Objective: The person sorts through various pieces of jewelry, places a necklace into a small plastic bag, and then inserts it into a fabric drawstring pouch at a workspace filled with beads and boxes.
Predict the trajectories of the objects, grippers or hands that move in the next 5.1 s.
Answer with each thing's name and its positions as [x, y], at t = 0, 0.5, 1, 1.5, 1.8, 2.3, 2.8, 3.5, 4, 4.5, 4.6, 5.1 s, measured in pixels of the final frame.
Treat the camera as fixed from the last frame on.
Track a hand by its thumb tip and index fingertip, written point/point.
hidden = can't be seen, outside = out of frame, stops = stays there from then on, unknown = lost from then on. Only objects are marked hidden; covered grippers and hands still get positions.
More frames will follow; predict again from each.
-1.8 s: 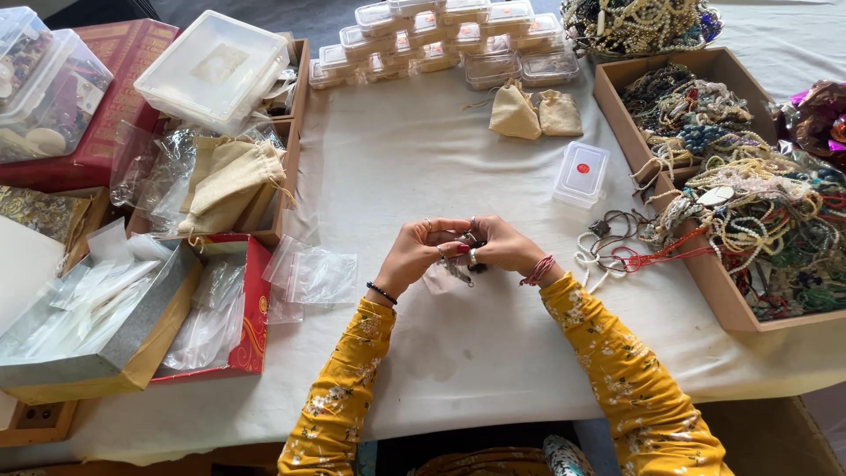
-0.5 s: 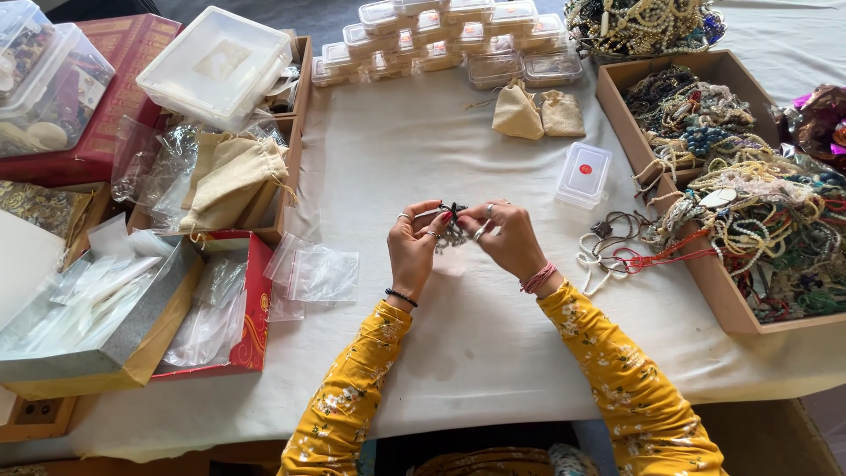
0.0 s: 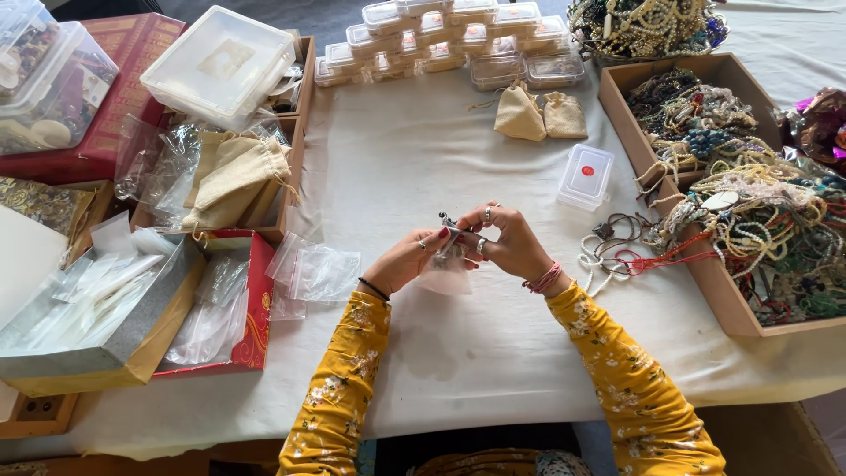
silver pendant necklace with black cord: [451, 242] [462, 256] [450, 230] [451, 236] [452, 236] [450, 238] [449, 241] [447, 240] [453, 245] [454, 254] [454, 256] [462, 227]
small clear plastic bag: [446, 271] [457, 280] [445, 243] [446, 248] [448, 244] [447, 243] [446, 245] [446, 246] [449, 248] [448, 247] [449, 246] [452, 224]
left hand: [442, 224]/[472, 239] [450, 226]/[477, 240] [439, 219]/[444, 215] [446, 222]/[451, 218] [447, 225]/[452, 220] [441, 219]/[448, 215] [441, 220]/[448, 216] [437, 219]/[443, 216] [439, 219]/[443, 217] [455, 225]/[454, 218] [453, 222]/[454, 212] [460, 234]/[460, 223]
right hand: [463, 239]/[459, 227] [465, 262]/[457, 241] [453, 241]/[457, 220] [462, 247]/[453, 234] [459, 244]/[455, 236] [457, 236]/[453, 210] [464, 236]/[451, 209] [457, 243]/[451, 229] [459, 232]/[453, 217] [463, 235]/[455, 221] [461, 237]/[452, 230] [473, 222]/[472, 210]

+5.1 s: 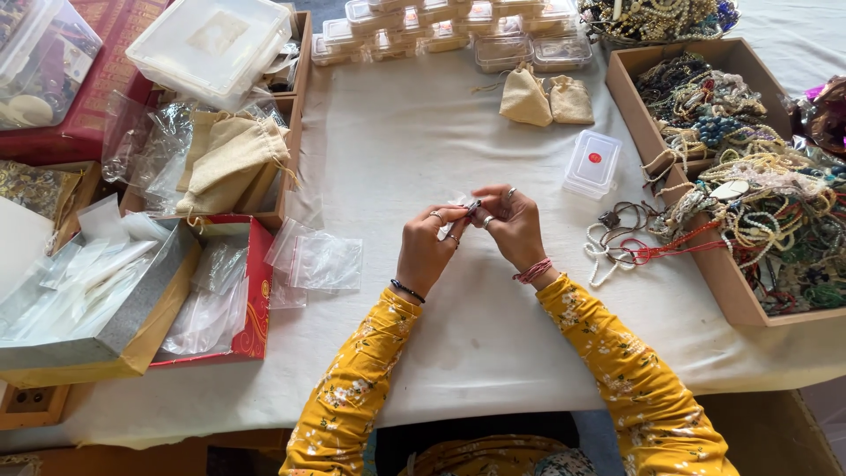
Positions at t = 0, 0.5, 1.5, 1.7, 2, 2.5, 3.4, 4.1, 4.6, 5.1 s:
silver pendant necklace with black cord: [467, 214] [472, 213] [446, 207] [456, 208] [458, 216] [455, 213] [458, 218] [464, 207] [470, 216] [464, 218]
small clear plastic bag: [456, 212] [443, 204] [439, 201] [445, 206] [447, 224] [442, 226] [446, 226] [454, 235] [454, 249] [439, 253]
left hand: [465, 221]/[465, 210] [468, 219]/[467, 216] [425, 202]/[425, 199] [435, 207]/[431, 201] [439, 212]/[444, 205] [431, 199]/[436, 193] [433, 202]/[439, 197] [463, 238]/[463, 212] [448, 221]/[457, 221] [445, 225]/[444, 201]
right hand: [477, 210]/[476, 197] [474, 212]/[482, 209] [480, 207]/[470, 205] [493, 199]/[482, 198] [492, 197]/[481, 198] [486, 195]/[474, 195] [490, 199]/[479, 202] [500, 191]/[488, 191] [502, 192]/[491, 195] [496, 199]/[485, 198]

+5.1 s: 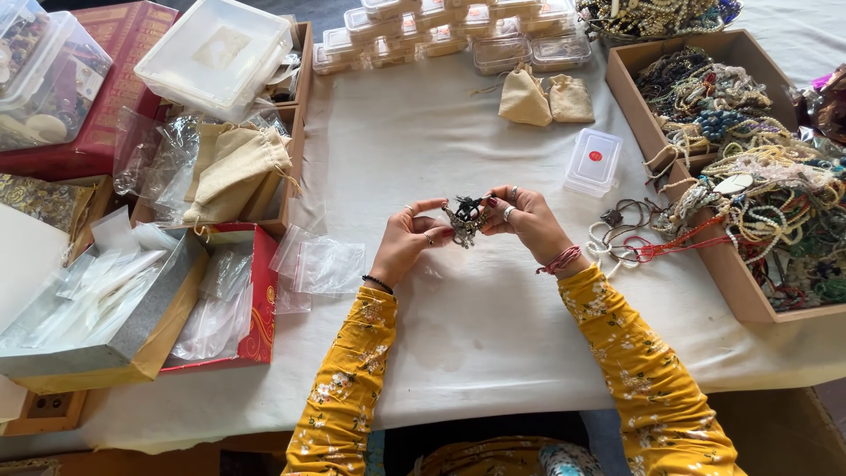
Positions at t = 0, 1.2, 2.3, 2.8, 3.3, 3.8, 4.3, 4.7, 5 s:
silver pendant necklace with black cord: [465, 219] [493, 209] [488, 226] [477, 240] [472, 236] [475, 237] [467, 239] [466, 236] [465, 262]
small clear plastic bag: [442, 255] [447, 258] [442, 266] [440, 261] [443, 254] [451, 252] [455, 241] [454, 242] [446, 282]
left hand: [446, 227]/[445, 203] [445, 234]/[451, 207] [455, 243]/[452, 211] [454, 234]/[453, 209] [445, 222]/[452, 218] [461, 257]/[468, 240] [470, 255]/[466, 225] [470, 253]/[456, 234] [459, 254]/[461, 265]
right hand: [495, 199]/[485, 198] [514, 185]/[501, 183] [501, 205]/[485, 189] [494, 228]/[474, 207] [485, 232]/[472, 211] [486, 217]/[480, 197] [485, 219]/[488, 208] [485, 219]/[477, 209] [474, 237]/[464, 230]

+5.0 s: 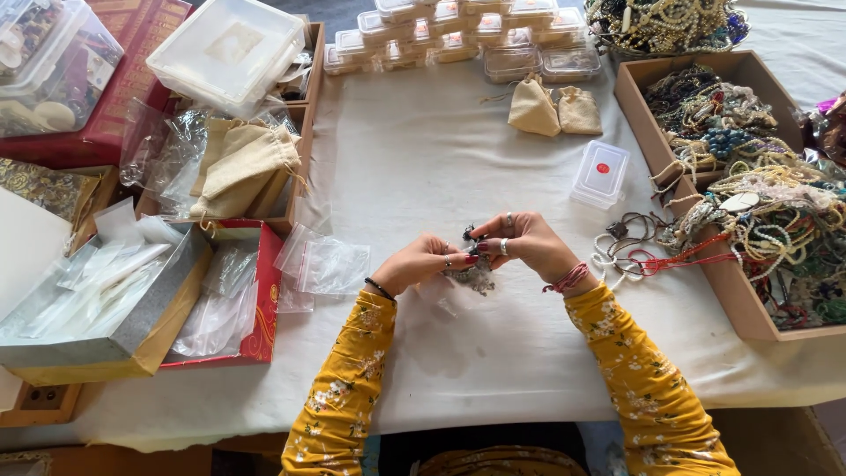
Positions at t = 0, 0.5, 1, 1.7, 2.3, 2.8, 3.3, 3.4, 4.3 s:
silver pendant necklace with black cord: [473, 266] [450, 250] [461, 249] [461, 226] [465, 229] [470, 238] [467, 241] stops
small clear plastic bag: [453, 286] [440, 266] [454, 268] [455, 233] [460, 226] [462, 240] stops
left hand: [467, 258]/[468, 269] [452, 226]/[459, 233] [460, 229]/[455, 218] [469, 243]/[451, 203] [456, 226]/[462, 220] [469, 237]/[475, 235] [467, 234]/[475, 229] [464, 232]/[476, 222] [462, 222]/[481, 217]
right hand: [483, 242]/[474, 235] [475, 239]/[462, 228] [482, 239]/[476, 227] [481, 236]/[473, 224] [498, 238]/[486, 202] [492, 221]/[481, 202] [474, 243]/[474, 224] [478, 243]/[477, 228] [472, 247]/[482, 230]

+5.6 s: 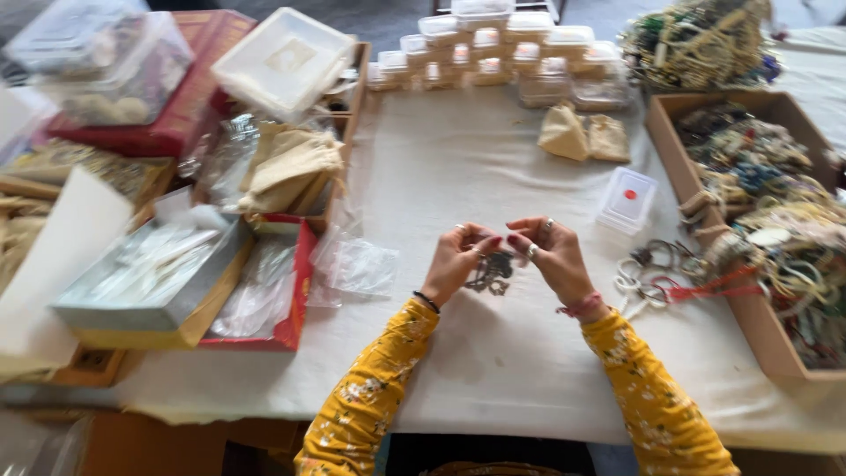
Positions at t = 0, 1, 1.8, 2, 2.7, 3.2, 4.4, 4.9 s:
silver pendant necklace with black cord: [493, 271] [512, 241] [527, 230] [531, 231] [517, 251] [517, 251] hidden hidden
small clear plastic bag: [493, 264] [510, 235] [526, 223] [527, 223] [516, 248] [517, 249] [511, 249] hidden
beige fabric drawstring pouch: [297, 165] [307, 146] [458, 218] [460, 217] [464, 223] [466, 227] [464, 241] [460, 240]
left hand: [492, 237]/[493, 236] [339, 130]/[333, 134] [474, 247]/[466, 238] [473, 246]/[467, 244] [483, 245]/[479, 244] [491, 250]/[489, 247] [498, 254]/[500, 245] [505, 255]/[507, 250]
right hand: [512, 240]/[509, 227] [530, 242]/[519, 223] [545, 231]/[534, 213] [554, 227]/[534, 210] [524, 245]/[514, 239] [517, 247]/[515, 239] [508, 257]/[498, 253] [507, 257]/[497, 249]

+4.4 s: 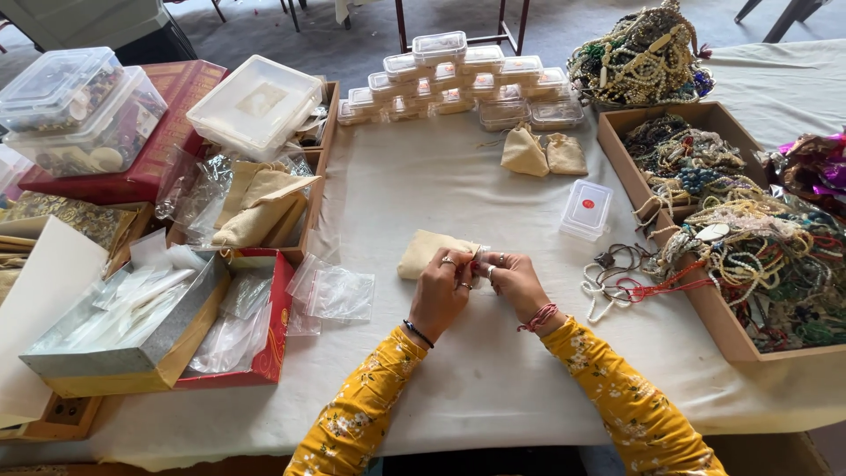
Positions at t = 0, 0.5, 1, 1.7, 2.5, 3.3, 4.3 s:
beige fabric drawstring pouch: [435, 257] [431, 256] [448, 282] [455, 315] [459, 273] [456, 264] [557, 147]
left hand: [468, 265]/[468, 257] [474, 266]/[475, 261] [445, 251]/[435, 238] [471, 289]/[473, 283] [423, 229]/[441, 222] [383, 221]/[399, 231] [377, 219]/[397, 216]
right hand: [479, 268]/[469, 265] [478, 268]/[468, 262] [486, 270]/[472, 265] [484, 279]/[474, 280] [494, 253]/[487, 235] [480, 267]/[483, 230] [585, 146]/[576, 129]

